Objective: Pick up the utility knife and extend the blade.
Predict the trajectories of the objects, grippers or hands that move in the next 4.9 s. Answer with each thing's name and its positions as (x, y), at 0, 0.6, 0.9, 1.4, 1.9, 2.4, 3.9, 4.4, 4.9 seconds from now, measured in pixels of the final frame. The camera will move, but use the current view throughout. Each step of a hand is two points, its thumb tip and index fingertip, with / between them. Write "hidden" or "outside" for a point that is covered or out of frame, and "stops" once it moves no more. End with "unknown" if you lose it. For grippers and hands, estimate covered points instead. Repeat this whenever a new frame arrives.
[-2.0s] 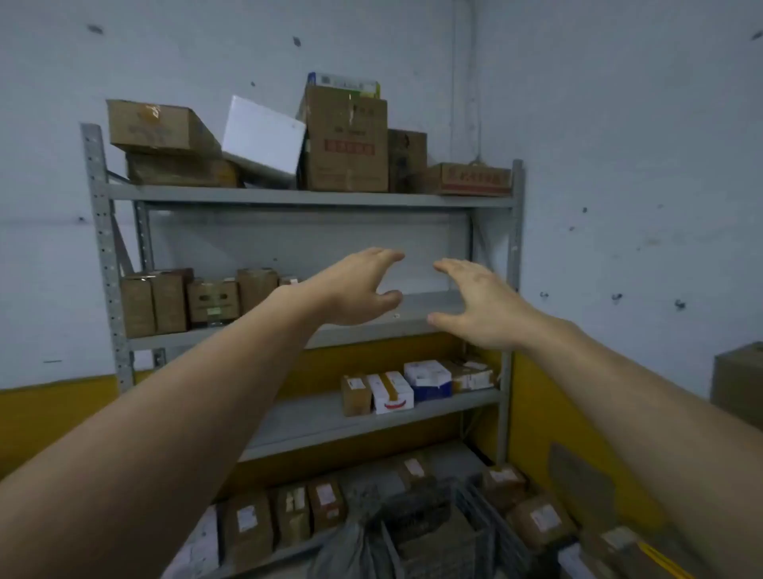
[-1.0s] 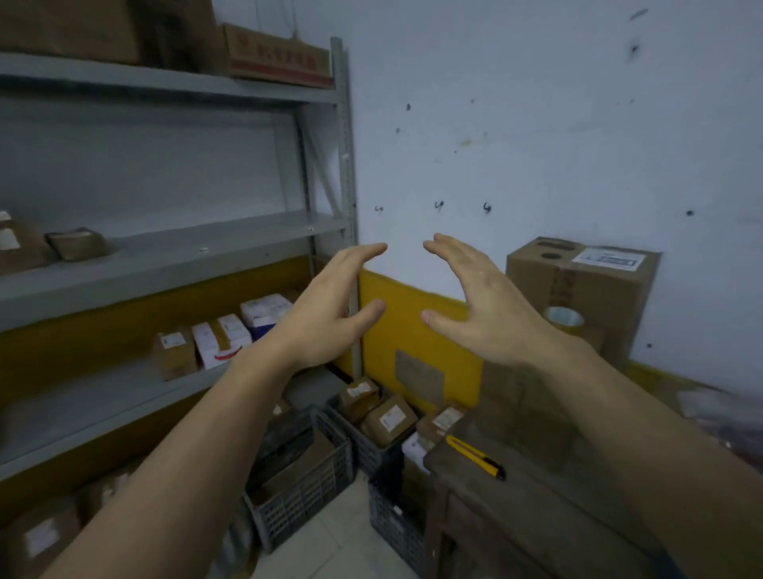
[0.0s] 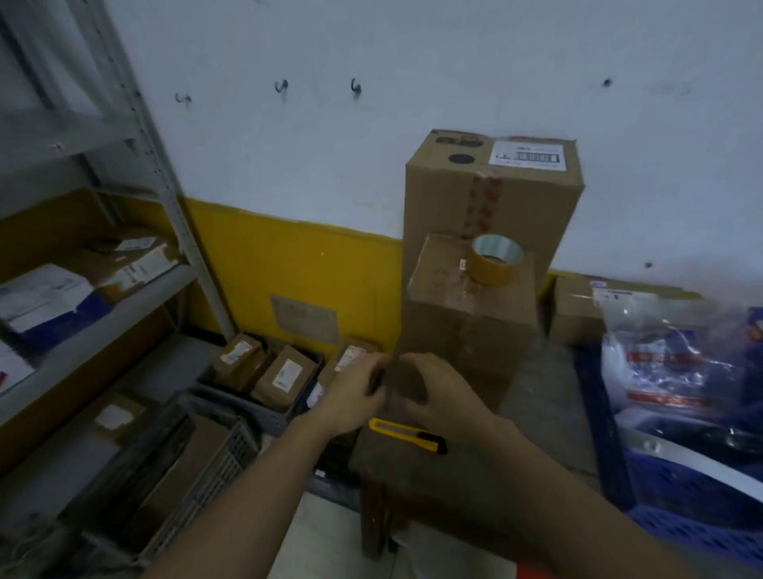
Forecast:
yellow utility knife: (408, 436) (406, 430) (404, 429) (374, 368) (185, 421) outside outside outside (14, 552)
left hand: (393, 384)/(399, 360) (374, 434)/(388, 418) (374, 426)/(388, 419) (341, 380)/(339, 354) (127, 464)/(84, 439) outside outside outside outside
right hand: (396, 396)/(399, 359) (423, 440)/(425, 421) (429, 435)/(424, 420) (400, 377)/(397, 353) (242, 415)/(226, 376) outside outside outside (37, 539)/(31, 541)

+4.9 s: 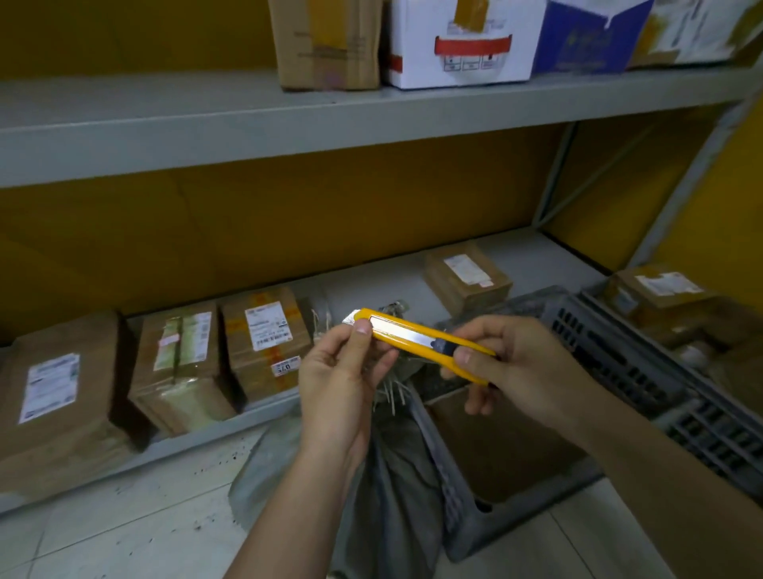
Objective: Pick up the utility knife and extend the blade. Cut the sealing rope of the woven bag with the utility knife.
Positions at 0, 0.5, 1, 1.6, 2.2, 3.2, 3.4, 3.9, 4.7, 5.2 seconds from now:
yellow utility knife: (420, 341) (449, 391) (424, 426) (441, 475) (411, 484) (416, 505) (422, 530) (431, 528) (416, 519) (441, 446)
gray-green woven bag: (381, 495) (381, 495) (381, 495) (386, 532) outside outside outside outside stops
yellow sealing rope: hidden hidden hidden hidden (352, 491) (345, 481) (350, 469) (366, 468) (368, 472) (405, 505)
left hand: (368, 324)/(379, 323) (407, 339)/(420, 343) (307, 415)/(309, 402) (390, 423)/(373, 410) (357, 455)/(393, 458) (341, 448)/(381, 461) (349, 444)/(378, 449) (366, 444)/(368, 446) (374, 466)/(382, 462) (407, 490)/(395, 476)
right hand: (457, 350)/(445, 344) (453, 390)/(458, 397) (410, 398)/(404, 405) (412, 480)/(404, 467) (369, 520)/(390, 481) (409, 512)/(407, 506) (419, 530)/(426, 541) (424, 517)/(434, 540) (411, 529)/(430, 546) (432, 466)/(429, 478)

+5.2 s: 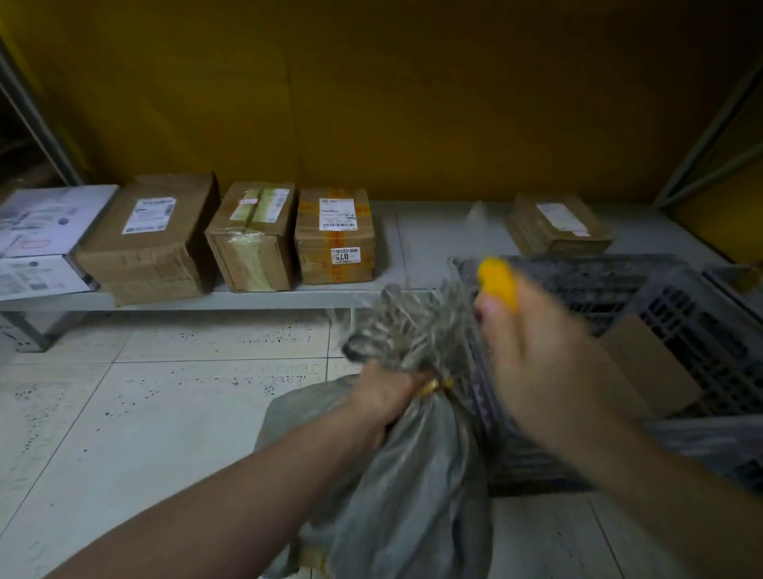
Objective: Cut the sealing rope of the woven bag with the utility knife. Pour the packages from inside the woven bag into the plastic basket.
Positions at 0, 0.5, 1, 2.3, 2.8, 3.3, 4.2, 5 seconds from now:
yellow utility knife: (498, 284) (521, 387) (516, 375) (500, 350) (471, 349) (419, 374) (395, 419) (434, 436)
gray-green woven bag: (399, 484) (398, 466) (391, 460) (387, 442) (365, 427) (328, 418) (306, 428) (309, 430)
yellow sealing rope: (433, 386) (403, 348) (395, 343) hidden hidden hidden hidden hidden
left hand: (439, 369)/(429, 359) (423, 318)/(423, 329) (416, 306)/(430, 324) (419, 310)/(411, 318) (341, 285)/(342, 291) (315, 319)/(314, 326) (363, 356)/(353, 342) (361, 344)/(354, 335)
right hand: (482, 301)/(474, 321) (497, 351)/(470, 344) (497, 320)/(473, 339) (489, 340)/(481, 317) (471, 369)/(465, 328) (422, 391)/(425, 377) (397, 456)/(400, 397) (428, 485)/(422, 454)

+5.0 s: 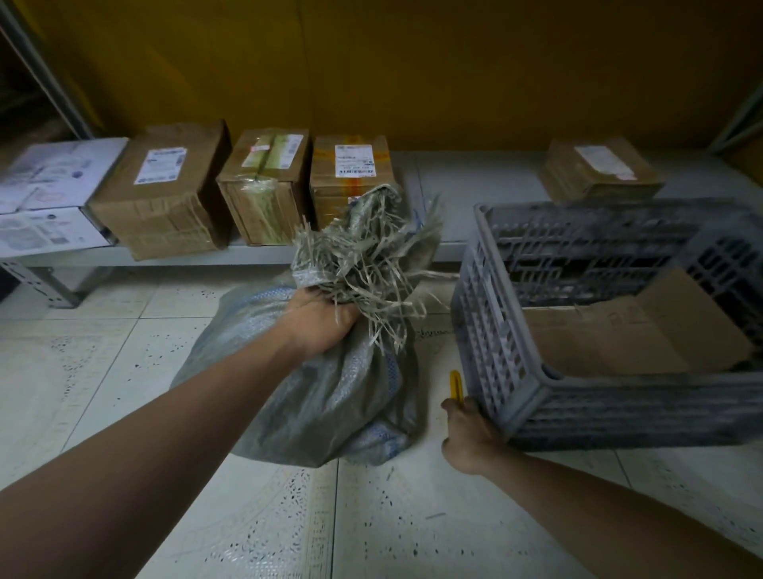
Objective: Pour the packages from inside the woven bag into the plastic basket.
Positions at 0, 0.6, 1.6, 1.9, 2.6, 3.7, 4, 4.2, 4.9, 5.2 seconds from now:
yellow utility knife: (457, 389) (471, 431) stops
gray-green woven bag: (328, 376) (328, 369) (346, 352) (354, 323) (361, 297) (359, 307) (360, 301) (362, 301) (351, 342) (349, 346)
left hand: (381, 288)/(374, 281) (368, 271)/(368, 260) (340, 242)/(343, 246) (317, 221)/(309, 215) (272, 192)/(269, 188) (290, 224)/(298, 227) (227, 192)/(235, 188) (254, 196)/(245, 177) (348, 267)/(331, 263) (314, 199)/(324, 220)
right hand: (450, 437)/(444, 407) (361, 311)/(376, 273) (404, 213)/(402, 211) (467, 209)/(457, 187) (525, 165)/(507, 179) (501, 188)/(501, 161) (521, 172)/(532, 155) (521, 173)/(524, 140) (453, 245)/(414, 144) (437, 258)/(425, 248)

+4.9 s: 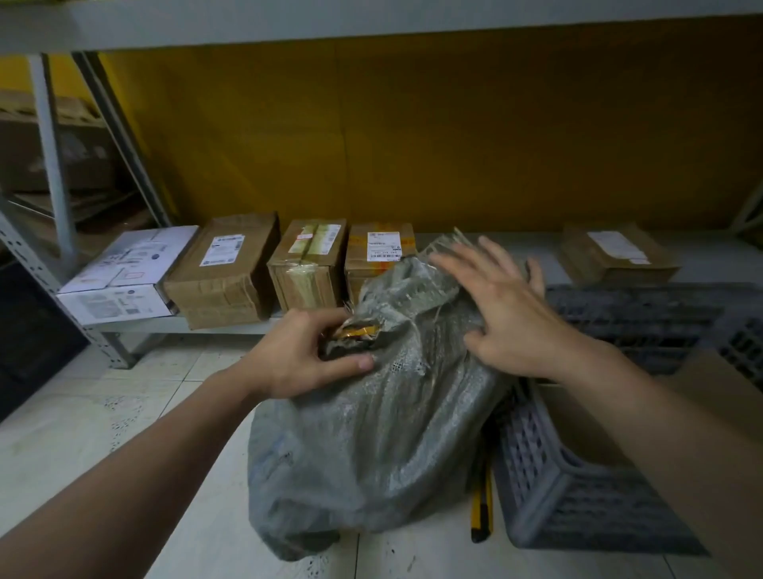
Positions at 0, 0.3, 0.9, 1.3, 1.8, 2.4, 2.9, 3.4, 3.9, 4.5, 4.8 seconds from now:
gray-green woven bag: (376, 418) (373, 421) (373, 445) (365, 426) (368, 427) (376, 427) (386, 421) (385, 422) (377, 452) (385, 379) (386, 368)
left hand: (375, 351)/(361, 345) (349, 291)/(357, 308) (375, 392)/(366, 402) (341, 293)/(347, 301) (307, 257)/(338, 280) (301, 307)/(329, 308) (254, 293)/(296, 283) (342, 284)/(375, 289) (389, 272)/(415, 308) (302, 403)/(308, 431) (308, 385)/(328, 415)
right hand: (467, 332)/(431, 251) (453, 342)/(443, 333) (453, 332)/(449, 335) (457, 375)/(452, 381) (446, 366)/(465, 304) (485, 331)/(471, 339) (533, 294)/(506, 287) (476, 263)/(438, 267) (383, 337)/(387, 307) (380, 208)/(361, 183) (395, 187)/(379, 167)

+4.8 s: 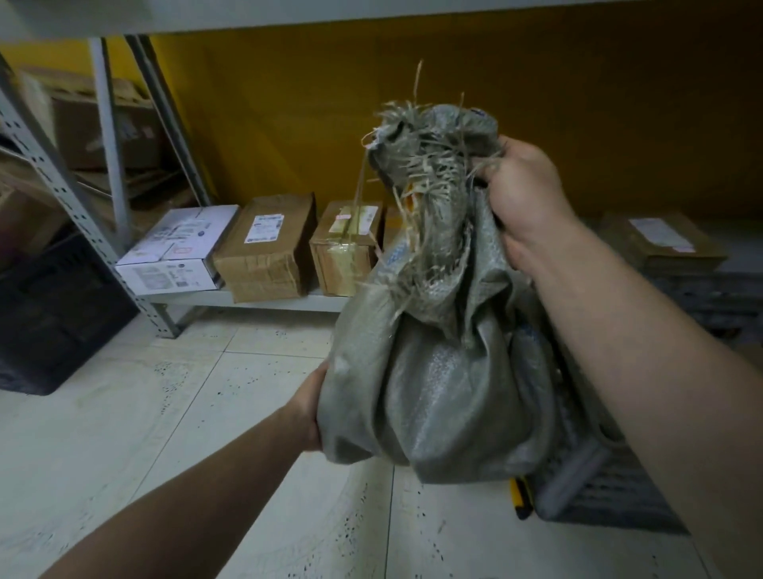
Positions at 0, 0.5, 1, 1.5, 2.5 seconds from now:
gray-green woven bag: (435, 340) (507, 334) (591, 287) (587, 269) (680, 272)
left hand: (355, 355)/(371, 385) (431, 250)/(433, 245) (731, 214)/(706, 204) (743, 213)/outside (616, 158)/(620, 162)
right hand: (460, 166)/(443, 146) (653, 254)/(647, 254) (751, 275)/outside outside outside

